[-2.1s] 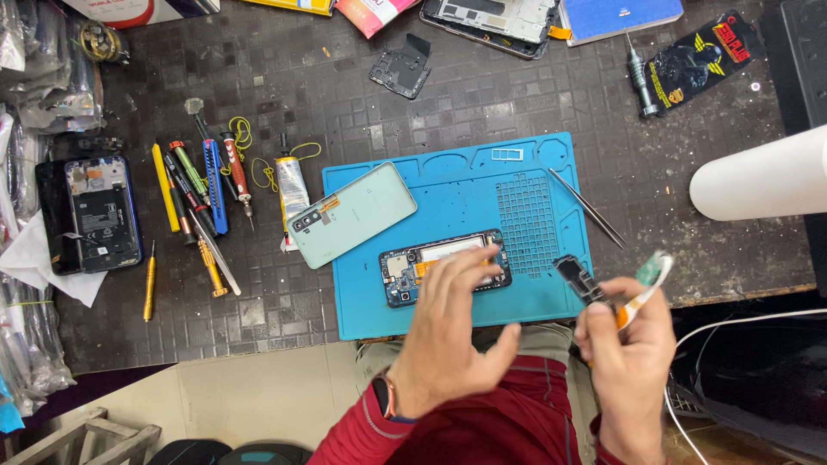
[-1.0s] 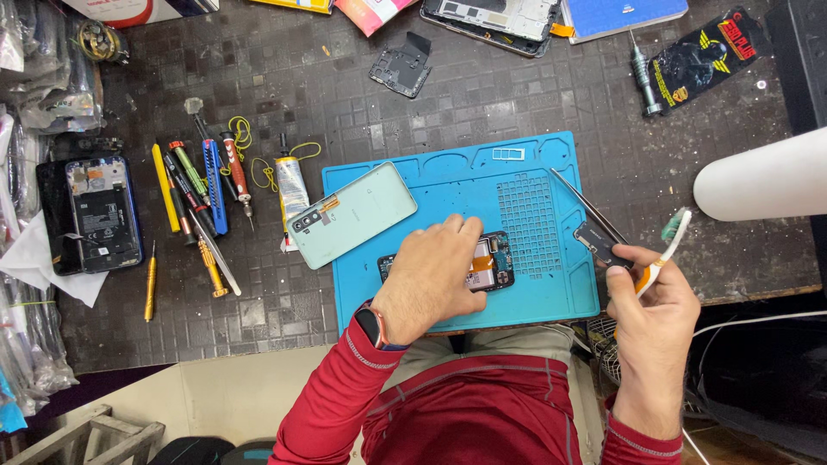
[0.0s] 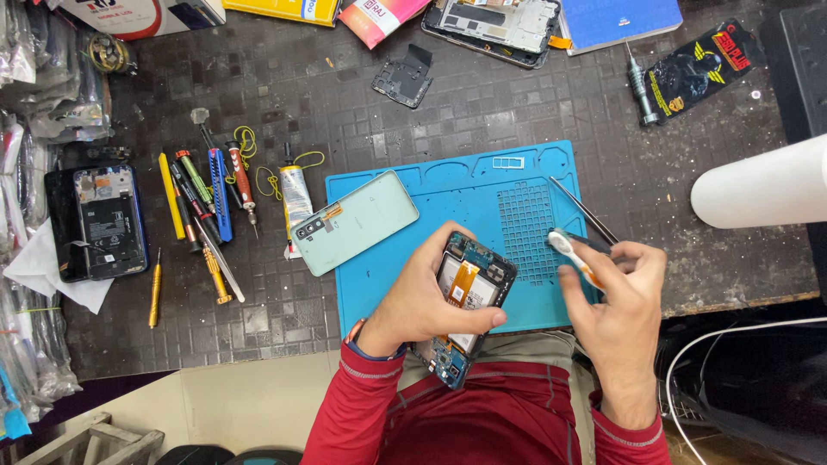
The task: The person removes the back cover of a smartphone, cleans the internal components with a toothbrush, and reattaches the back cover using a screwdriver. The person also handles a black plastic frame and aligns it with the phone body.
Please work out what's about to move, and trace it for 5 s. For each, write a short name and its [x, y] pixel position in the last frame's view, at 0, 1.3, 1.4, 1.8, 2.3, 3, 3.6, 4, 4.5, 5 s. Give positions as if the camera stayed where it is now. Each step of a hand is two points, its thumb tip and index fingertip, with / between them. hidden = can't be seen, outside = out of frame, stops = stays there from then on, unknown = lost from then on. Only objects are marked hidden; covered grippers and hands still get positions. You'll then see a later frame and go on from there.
opened smartphone with orange ribbon cable: [465, 310] [482, 309] [481, 310] [482, 308] [472, 310] [433, 286] [451, 294] [456, 301] [468, 280] [466, 276]
orange and white toothbrush: [589, 274] [575, 286] [557, 290] [544, 286] [604, 293] [652, 216] [639, 217] stops
small black plastic speaker cover: [593, 247] [579, 242] [577, 246] [577, 246] [577, 246] [577, 246] [576, 247] [570, 256] [575, 247] [545, 266]
left hand: [501, 321]/[481, 261] [507, 332]/[475, 272] [505, 326]/[475, 271] [503, 325]/[477, 272] [505, 329]/[467, 266] [414, 235]/[437, 244] [424, 238]/[479, 236] [424, 241]/[487, 244] [442, 215]/[496, 223] [443, 214]/[496, 222]
right hand: [562, 270]/[572, 239] [540, 281]/[545, 278] [534, 291]/[531, 278] [525, 292]/[533, 279] [578, 285]/[578, 295] [653, 239]/[676, 200] [575, 264]/[585, 256] [574, 265]/[579, 251] [564, 265]/[585, 222] [566, 261]/[581, 243]

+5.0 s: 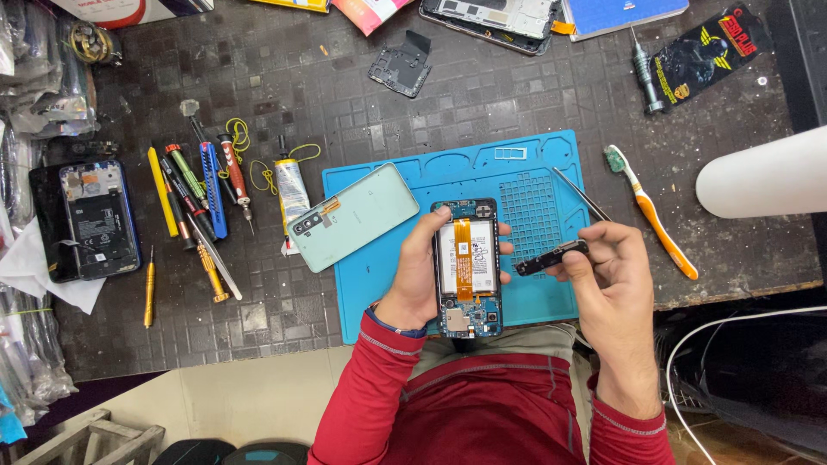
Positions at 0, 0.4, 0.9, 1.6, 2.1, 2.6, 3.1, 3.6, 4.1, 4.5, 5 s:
opened smartphone with orange ribbon cable: [467, 269] [469, 270] [468, 265] [482, 297] [481, 301] [456, 286] [488, 310] [491, 317] stops
small black plastic speaker cover: [550, 258] [536, 249] [554, 258] [633, 402] [641, 391] [605, 323] [544, 274] [511, 269] [541, 259] [568, 259] [608, 291]
left hand: [442, 205]/[497, 213] [450, 209]/[501, 219] [445, 205]/[492, 208] [432, 236]/[527, 233] [431, 239]/[516, 223] [414, 219]/[480, 217] [449, 234]/[519, 251] [450, 242]/[516, 261] [460, 247]/[520, 260] [460, 247]/[518, 258] [492, 314]/[506, 279]
right hand: [569, 252]/[584, 234] [554, 266]/[569, 258] [571, 273]/[593, 260] [673, 392]/[667, 367] [676, 397]/[675, 360] [612, 340]/[633, 317] [553, 293]/[571, 263] [526, 292]/[540, 254] [554, 276]/[566, 242] [580, 286]/[587, 249] [614, 301]/[639, 285]

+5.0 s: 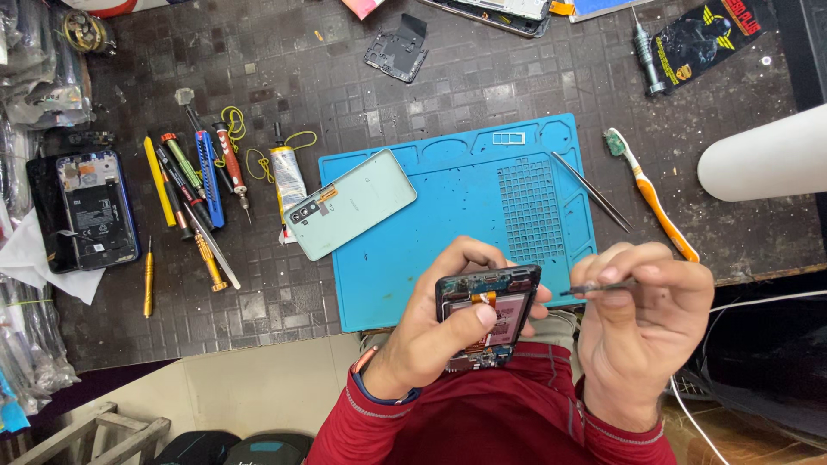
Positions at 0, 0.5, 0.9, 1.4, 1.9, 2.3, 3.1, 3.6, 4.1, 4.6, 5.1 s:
opened smartphone with orange ribbon cable: [485, 316] [492, 355] [496, 365] [498, 338] [492, 322] [494, 323] [512, 336] [502, 356] [492, 297] [487, 286] [489, 247]
small black plastic speaker cover: [601, 287] [562, 369] [558, 373] [513, 347] [496, 297] [495, 288] [514, 329] [503, 360] [510, 245] [519, 229] [554, 235]
left hand: [486, 308]/[502, 271] [514, 402]/[512, 335] [516, 398]/[515, 343] [498, 376]/[506, 280] [471, 326]/[503, 269] [465, 295]/[505, 267] [478, 337]/[515, 311] [459, 359]/[503, 336] [478, 238]/[496, 246] [470, 228]/[490, 240] [408, 239]/[448, 223]
right hand: [612, 294]/[638, 277] [569, 360]/[599, 365] [570, 356]/[623, 348] [546, 361]/[574, 324] [535, 297]/[548, 282] [529, 276]/[543, 262] [559, 336]/[552, 322] [547, 372]/[542, 338] [538, 256]/[535, 240] [548, 236]/[537, 226] [566, 253]/[549, 226]

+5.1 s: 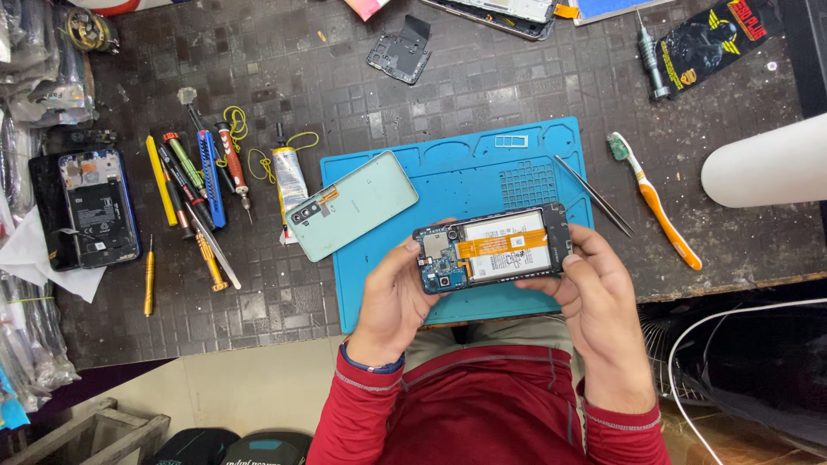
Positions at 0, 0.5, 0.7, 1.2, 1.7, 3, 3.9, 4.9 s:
opened smartphone with orange ribbon cable: [492, 248] [490, 255] [490, 255] [496, 263] [497, 262] [475, 263] [468, 277] [461, 264]
small black plastic speaker cover: [558, 238] [559, 250] [560, 251] [567, 265] [571, 264] [547, 259] [530, 273] [520, 254]
left hand: [411, 239]/[452, 224] [411, 247]/[444, 228] [414, 247]/[445, 226] [416, 249]/[450, 229] [418, 245]/[451, 223] [420, 254]/[417, 219] [421, 265]/[421, 254] [421, 275]/[394, 243]
right hand: [570, 256]/[553, 228] [573, 270]/[557, 238] [572, 270]/[554, 234] [577, 250]/[558, 230] [582, 251]/[562, 228] [583, 273]/[563, 227] [536, 287]/[537, 250] [517, 279]/[537, 246]

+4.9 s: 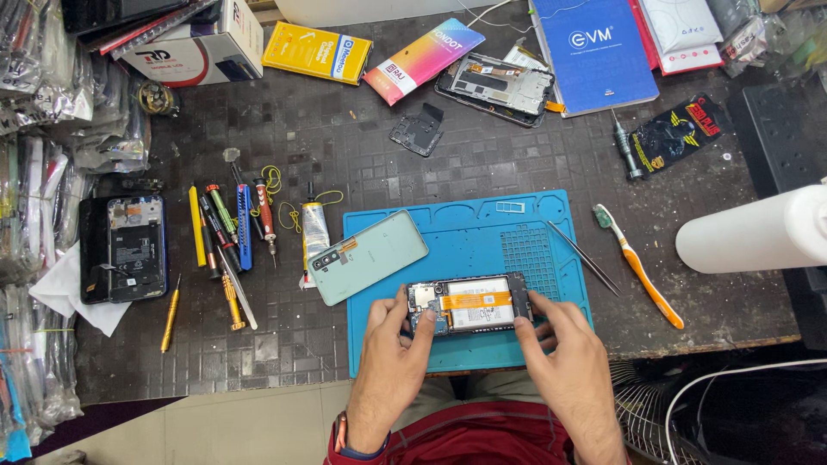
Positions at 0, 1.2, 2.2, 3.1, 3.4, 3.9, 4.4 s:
small black plastic speaker cover: [519, 298] [518, 293] [518, 293] [518, 293] [518, 293] [512, 282] [513, 284]
gray metal screwdriver: [625, 149] [603, 149] [522, 178] [439, 178] [488, 172] [566, 261] [562, 260]
left hand: [430, 313]/[405, 284] [430, 327]/[389, 288] [467, 345]/[459, 278] [455, 334]/[453, 275] [454, 332]/[453, 273] [454, 321]/[450, 266] [456, 322]/[449, 265]
right hand: [517, 321]/[533, 292] [629, 167]/[639, 171] [519, 177]/[540, 167] [443, 184]/[458, 169] [482, 181]/[507, 157] [549, 280]/[593, 247] [546, 283]/[587, 246]

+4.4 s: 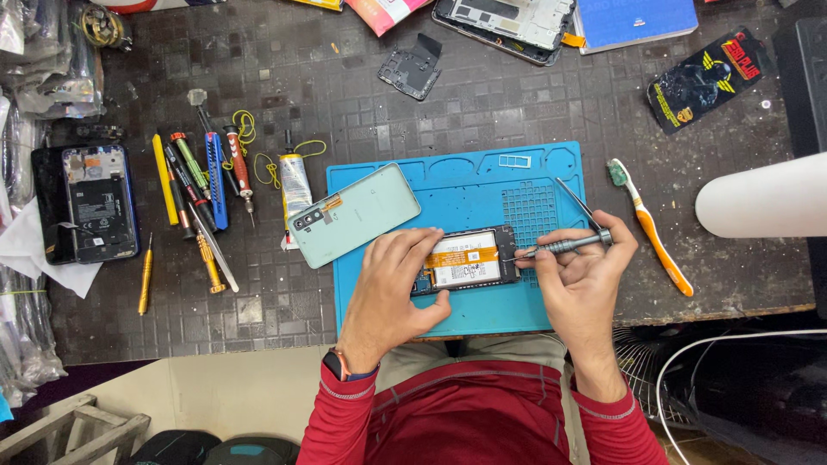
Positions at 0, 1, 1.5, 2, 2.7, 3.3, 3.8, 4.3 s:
gray metal screwdriver: [566, 244] [563, 248] [563, 254] [571, 255] [567, 257] [566, 264] hidden hidden
right hand: [543, 252]/[592, 213] [537, 256]/[589, 217] [537, 261]/[592, 224] [542, 261]/[588, 235] [539, 264]/[583, 244] [536, 267]/[581, 250] [506, 276]/[513, 231] [539, 280]/[521, 229]

